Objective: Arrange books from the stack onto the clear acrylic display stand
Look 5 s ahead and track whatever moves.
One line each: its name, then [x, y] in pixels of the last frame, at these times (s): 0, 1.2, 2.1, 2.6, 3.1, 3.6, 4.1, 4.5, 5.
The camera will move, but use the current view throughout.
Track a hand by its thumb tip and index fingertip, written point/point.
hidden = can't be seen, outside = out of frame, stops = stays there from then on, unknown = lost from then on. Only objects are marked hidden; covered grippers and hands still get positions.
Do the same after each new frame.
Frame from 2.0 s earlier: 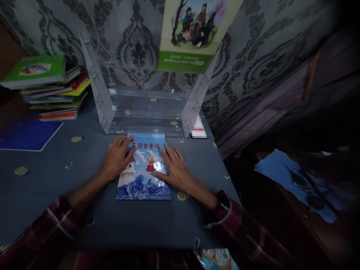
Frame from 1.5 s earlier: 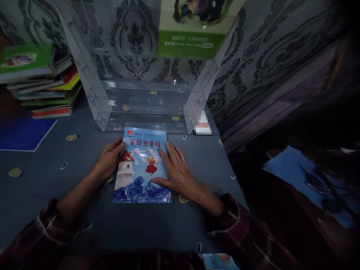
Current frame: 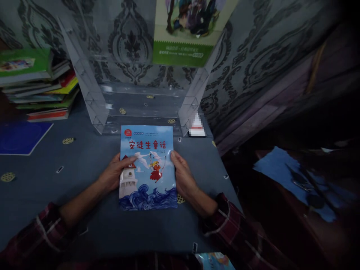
blue fairy tale book: [147, 167] [153, 172] [151, 166] [145, 174] stops
left hand: [137, 156]/[135, 154] [143, 164]/[138, 156] [143, 144]/[142, 145] [140, 161]/[134, 149] [136, 158]/[134, 150] [138, 155]/[138, 146] [140, 154]/[140, 143] [143, 151]/[141, 141] [143, 152]/[143, 141]
right hand: [169, 151]/[163, 152] [175, 154]/[165, 151] [178, 151]/[168, 149] [164, 158]/[161, 157] [163, 157]/[162, 155] [161, 155]/[163, 154] [167, 157]/[167, 146] [147, 157]/[145, 145] [144, 158]/[144, 144]

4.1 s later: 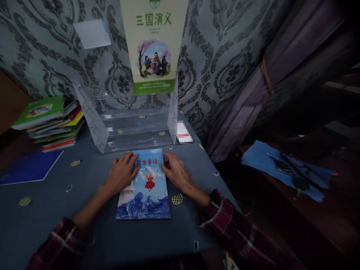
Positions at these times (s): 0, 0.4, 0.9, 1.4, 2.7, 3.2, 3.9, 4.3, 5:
left hand: [137, 165]/[137, 156] [139, 163]/[138, 154] [140, 163]/[139, 154] [142, 161]/[140, 152] [147, 159]/[150, 152] [156, 159]/[158, 152] [160, 160]/[163, 153] [160, 160]/[164, 153] [161, 160]/[166, 154]
right hand: [161, 165]/[160, 155] [144, 167]/[141, 157] [141, 168]/[140, 156] [145, 168]/[145, 156] [152, 168]/[151, 156] [163, 152]/[157, 147] [166, 146]/[162, 144] stops

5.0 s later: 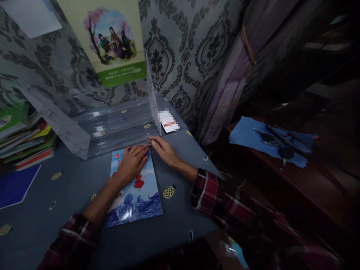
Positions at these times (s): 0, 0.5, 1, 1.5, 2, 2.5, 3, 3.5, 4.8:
left hand: [147, 156]/[153, 148] [148, 157]/[153, 151] [148, 158]/[154, 152] [148, 169]/[155, 160] [150, 169]/[153, 157] [148, 164]/[151, 155] [158, 189]/[156, 164] [158, 205]/[161, 178] [147, 163]/[152, 158]
right hand: [150, 141]/[146, 139] [150, 141]/[146, 140] [150, 142]/[145, 141] [152, 152]/[145, 150] [150, 152]/[143, 151] [148, 152]/[141, 150] [149, 161]/[142, 156] [149, 161]/[143, 156] [143, 144]/[139, 145]

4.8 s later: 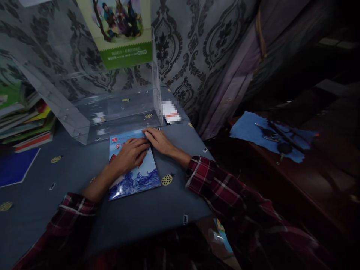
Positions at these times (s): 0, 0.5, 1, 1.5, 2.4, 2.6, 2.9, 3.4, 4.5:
left hand: [147, 151]/[152, 147] [147, 156]/[154, 151] [149, 162]/[158, 159] [150, 172]/[157, 167] [148, 187]/[159, 186] [148, 189]/[159, 186] [150, 197]/[158, 186] [148, 208]/[155, 191] [127, 213]/[128, 195]
right hand: [144, 133]/[139, 134] [152, 145]/[144, 144] [152, 145]/[144, 144] [152, 145]/[147, 149] [153, 158]/[149, 163] [153, 163]/[149, 167] [158, 180]/[152, 182] [161, 196]/[147, 190] [162, 196]/[147, 192]

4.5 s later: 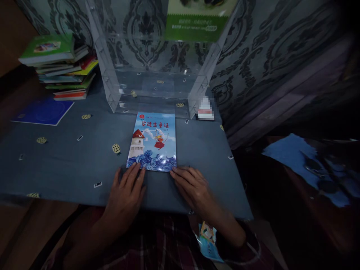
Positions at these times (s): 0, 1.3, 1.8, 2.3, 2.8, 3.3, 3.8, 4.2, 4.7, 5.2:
left hand: [141, 183]/[145, 169] [130, 160]/[138, 158] [130, 163]/[139, 158] [128, 168]/[140, 160] [134, 173]/[145, 163] [150, 178]/[164, 169] [160, 180]/[169, 171] [165, 169]/[173, 168] [174, 148]/[178, 140] [178, 132]/[178, 123]
right hand: [177, 181]/[165, 172] [133, 191]/[126, 174] [136, 191]/[127, 175] [152, 191]/[144, 175] [163, 191]/[156, 176] [178, 182]/[166, 172] [180, 180]/[169, 169] [181, 179]/[171, 172] stops

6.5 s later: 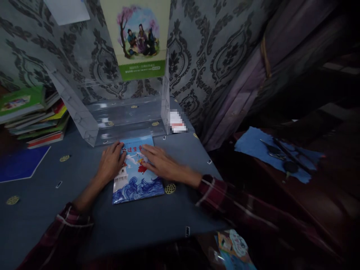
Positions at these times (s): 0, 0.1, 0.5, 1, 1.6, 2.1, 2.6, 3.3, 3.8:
blue fairy tale book: [137, 168] [137, 168] [137, 168] [137, 169] [119, 182] [118, 179] [127, 178] [125, 179] [120, 179]
left hand: [124, 152]/[124, 144] [124, 152]/[124, 144] [124, 152]/[125, 144] [121, 149]/[120, 141] [123, 147]/[125, 143] [148, 181]/[147, 171] [146, 178]/[148, 172] [146, 180]/[149, 173] [143, 183]/[151, 175]
right hand: [143, 164]/[140, 153] [143, 155]/[141, 145] [145, 149]/[142, 143] [147, 150]/[144, 145] [150, 146]/[145, 144] [154, 156]/[146, 153] [152, 158]/[146, 158] [155, 164]/[148, 165] [155, 174]/[149, 173]

